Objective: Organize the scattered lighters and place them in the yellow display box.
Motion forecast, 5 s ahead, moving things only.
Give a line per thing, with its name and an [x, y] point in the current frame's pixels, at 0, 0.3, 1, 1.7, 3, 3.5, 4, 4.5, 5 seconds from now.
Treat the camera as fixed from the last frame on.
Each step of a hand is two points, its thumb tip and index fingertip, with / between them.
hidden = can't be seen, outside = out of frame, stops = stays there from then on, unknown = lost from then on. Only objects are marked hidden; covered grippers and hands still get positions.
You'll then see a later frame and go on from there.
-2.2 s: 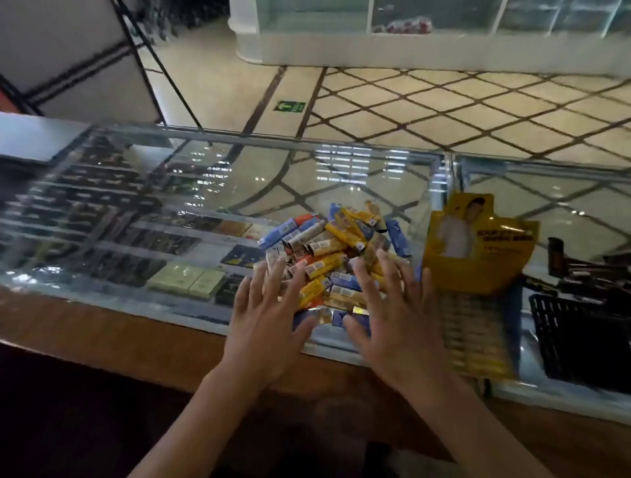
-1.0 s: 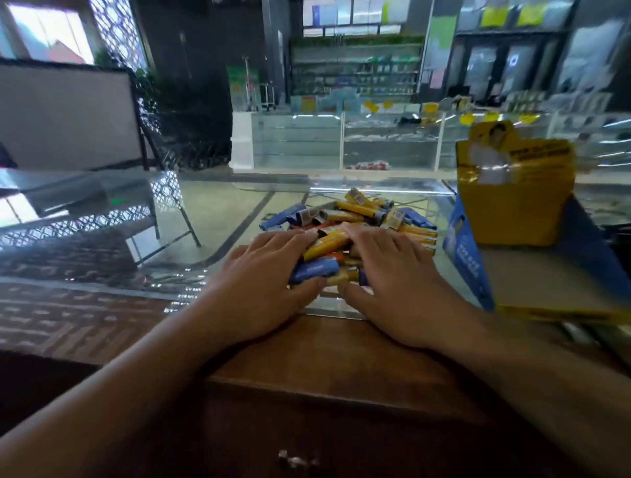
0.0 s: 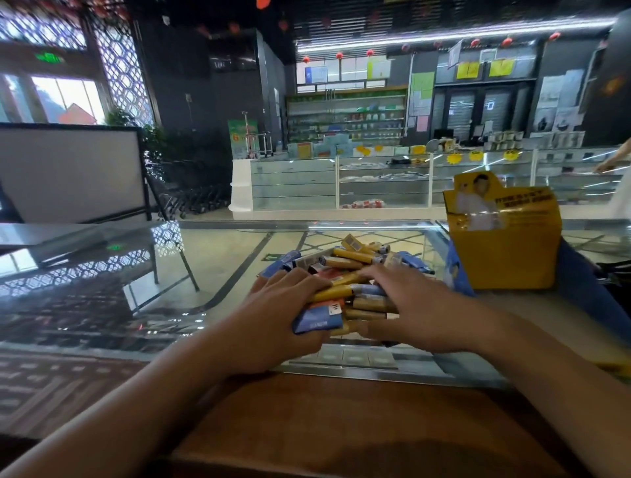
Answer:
yellow display box: [518, 281] [518, 281] [518, 281] [518, 281] [537, 283] [533, 279] [510, 297] [527, 307] [527, 307]
blue lighter: hidden hidden hidden [420, 337] [416, 324] [508, 289] [463, 292] [481, 253] [486, 254]
blue lighter: hidden hidden hidden [383, 227] [356, 229] [388, 237] [395, 244] [446, 223] [449, 242]
tan lighter: hidden [372, 309] [370, 295] [370, 233] [346, 233] [376, 244] [381, 254] [425, 236] [422, 257]
left hand: [335, 328]/[342, 281] [334, 329]/[336, 280] [343, 338]/[332, 271] [402, 236]/[401, 239] [360, 230]/[363, 237] [393, 244]/[395, 236] [401, 254]/[402, 253] [460, 245]/[464, 222] [469, 266]/[464, 244]
right hand: [352, 325]/[351, 265] [367, 316]/[361, 283] [368, 313]/[370, 293] [369, 279]/[384, 217] [409, 318]/[404, 321] [473, 253]/[456, 264] [439, 258]/[419, 253] [454, 223]/[460, 217] [455, 233]/[447, 256]

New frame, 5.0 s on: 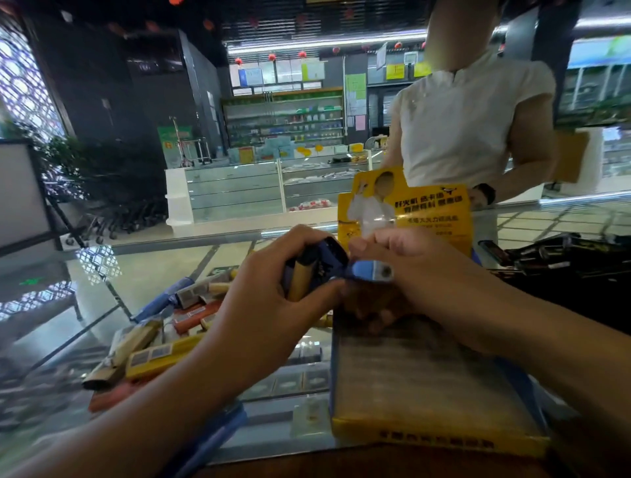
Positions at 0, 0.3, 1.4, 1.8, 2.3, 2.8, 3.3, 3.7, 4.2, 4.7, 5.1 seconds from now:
blue lighter: [367, 270] [350, 264] [355, 290] [357, 289] [356, 294] [346, 310] [346, 310] [346, 310] hidden hidden hidden
blue lighter: [331, 256] [320, 253] [317, 271] [322, 275] [326, 275] [331, 263] [331, 230] [320, 256] [364, 272] [356, 296] [358, 295]
tan lighter: [301, 279] [296, 264] [297, 272] [300, 277] [302, 276] [307, 274] [262, 240] [267, 243] [288, 259] [308, 279] [309, 282]
blue lighter: hidden [281, 269] hidden hidden hidden hidden [247, 249] [251, 251] [272, 264] [292, 282] [292, 284]
left hand: [356, 283]/[348, 256] [343, 273]/[338, 261] [337, 280]/[324, 284] [339, 282]/[329, 294] [341, 283]/[338, 294] [346, 281]/[345, 271] [300, 237]/[306, 226] [304, 239]/[309, 251] [322, 259]/[316, 259] [340, 288]/[338, 289] [340, 287]/[341, 287]
right hand: [341, 242]/[340, 269] [367, 239]/[345, 222] [350, 266]/[356, 251] [355, 268]/[359, 249] [352, 270]/[345, 256] [324, 270]/[312, 238] [360, 236]/[368, 219] [326, 291]/[340, 264] [356, 256]/[357, 222] [346, 280]/[352, 249] [350, 281]/[352, 253]

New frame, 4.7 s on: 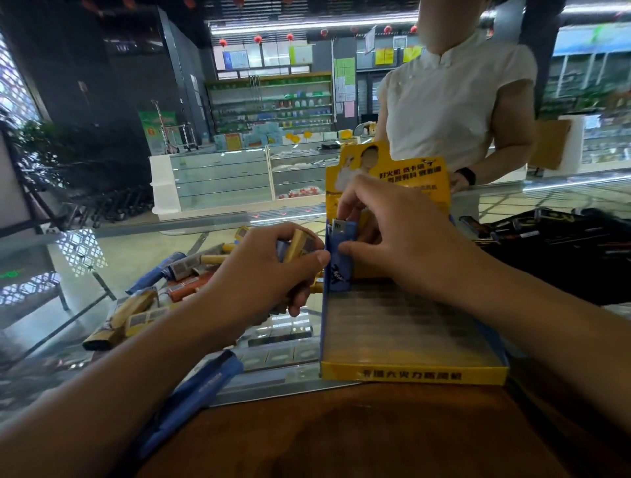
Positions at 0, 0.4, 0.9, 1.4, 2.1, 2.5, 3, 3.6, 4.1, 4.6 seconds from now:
tan lighter: [297, 246] [298, 248] [302, 240] [319, 208] [313, 223] [329, 239] [328, 211] [345, 220] [367, 243] [366, 251]
blue lighter: [282, 249] [282, 250] [286, 241] [264, 231] [263, 228] [270, 238] [275, 239] [283, 248] [287, 258] [288, 259]
left hand: [327, 254]/[325, 255] [327, 253]/[328, 253] [337, 255]/[340, 215] [322, 235]/[316, 221] [315, 220]/[314, 230] [327, 235]/[328, 239] [331, 234]/[327, 228] [329, 242]/[332, 225] [332, 262]/[329, 237] [334, 265]/[330, 240]
right hand: [332, 247]/[338, 217] [336, 248]/[337, 220] [314, 227]/[309, 176] [348, 180]/[345, 186] [324, 197]/[306, 177] [333, 206]/[322, 200] [334, 193]/[326, 180] [341, 194]/[341, 167] [357, 228]/[364, 207] [355, 236]/[361, 216]

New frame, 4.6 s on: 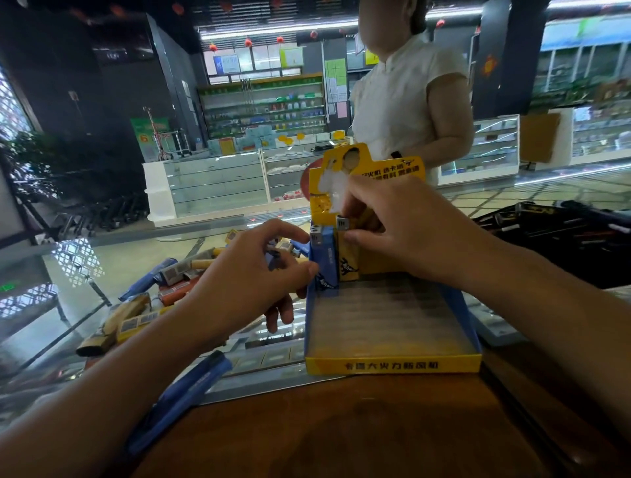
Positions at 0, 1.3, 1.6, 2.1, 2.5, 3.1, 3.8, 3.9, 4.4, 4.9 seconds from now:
blue lighter: [273, 260] [251, 261] [266, 254] [274, 185] [285, 208] [312, 213] [326, 250] [323, 259] [325, 266] [318, 262]
left hand: [318, 265]/[314, 241] [242, 167]/[308, 186] [260, 179]/[316, 221] [270, 202]/[283, 203] [283, 208]/[301, 218] [311, 234]/[323, 222] [321, 281]/[313, 245] [318, 287]/[313, 245] [302, 254]/[302, 241] [187, 247]/[195, 237]
right hand: [337, 236]/[342, 216] [278, 218]/[263, 202] [279, 218]/[285, 220] [310, 191]/[319, 203] [303, 216]/[303, 228] [314, 194]/[312, 175] [319, 243]/[320, 209] [319, 252]/[317, 218] [316, 247]/[314, 226] [248, 285]/[247, 277]

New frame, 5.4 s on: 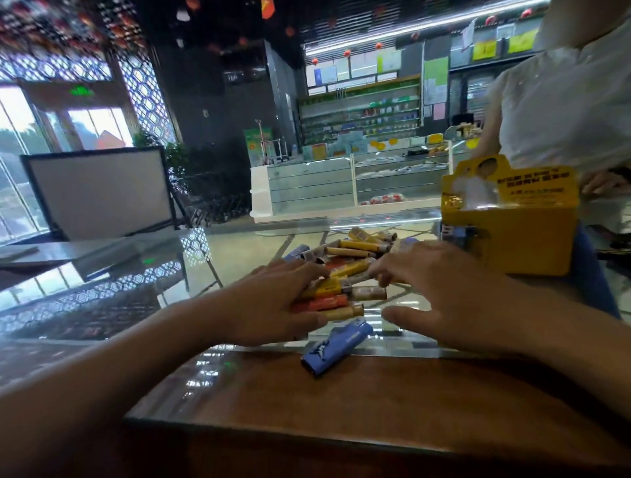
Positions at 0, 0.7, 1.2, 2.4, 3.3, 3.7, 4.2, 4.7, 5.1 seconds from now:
tan lighter: hidden hidden hidden [462, 201] [465, 214] [462, 217] [488, 233] [483, 252] [482, 256]
tan lighter: hidden hidden hidden [431, 189] [429, 217] [436, 227] [428, 245] [432, 250] [434, 252]
yellow lighter: [323, 288] [349, 283] [349, 283] [426, 174] [427, 197] [431, 206] [424, 226] [432, 230] [432, 233]
orange lighter: [320, 305] [337, 301] [340, 296] [438, 195] [442, 208] [446, 217] [435, 239] [442, 245] [441, 246]
left hand: [332, 314]/[337, 264] [337, 321]/[348, 283] [332, 320]/[345, 293] [448, 206]/[450, 199] [443, 233]/[447, 227] [450, 246]/[443, 236] [439, 260]/[433, 256] [447, 264]/[436, 263] [446, 265]/[436, 260]
right hand: [372, 309]/[359, 271] [369, 326]/[351, 254] [367, 318]/[355, 280] [451, 174]/[450, 169] [473, 185]/[468, 191] [467, 192]/[463, 186] [478, 214]/[483, 202] [477, 237]/[483, 218] [475, 249]/[472, 220]

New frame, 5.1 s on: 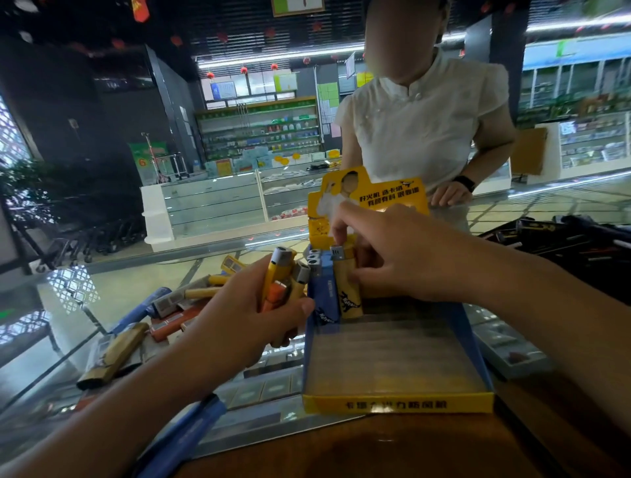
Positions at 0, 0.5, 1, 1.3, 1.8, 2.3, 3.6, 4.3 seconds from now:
tan lighter: [298, 286] [287, 285] [296, 259] [301, 251] [310, 260] [307, 272] [348, 294] [345, 300]
yellow lighter: [277, 271] [269, 263] [252, 249] [242, 245] [265, 269] [263, 265] [270, 274] [286, 262]
orange lighter: [274, 296] [266, 287] [261, 269] [251, 265] [273, 291] [269, 284] [273, 294] [283, 290]
left hand: [311, 300]/[301, 295] [306, 289]/[296, 290] [300, 279]/[297, 262] [292, 268]/[293, 257] [314, 298]/[309, 300] [312, 289]/[297, 312] [312, 300]/[295, 306] [331, 315]/[320, 284]
right hand: [342, 275]/[334, 244] [342, 279]/[339, 249] [299, 247]/[299, 224] [315, 230]/[305, 207] [308, 241]/[319, 232] [309, 235]/[303, 224] [334, 274]/[340, 257] [302, 245]/[302, 236]

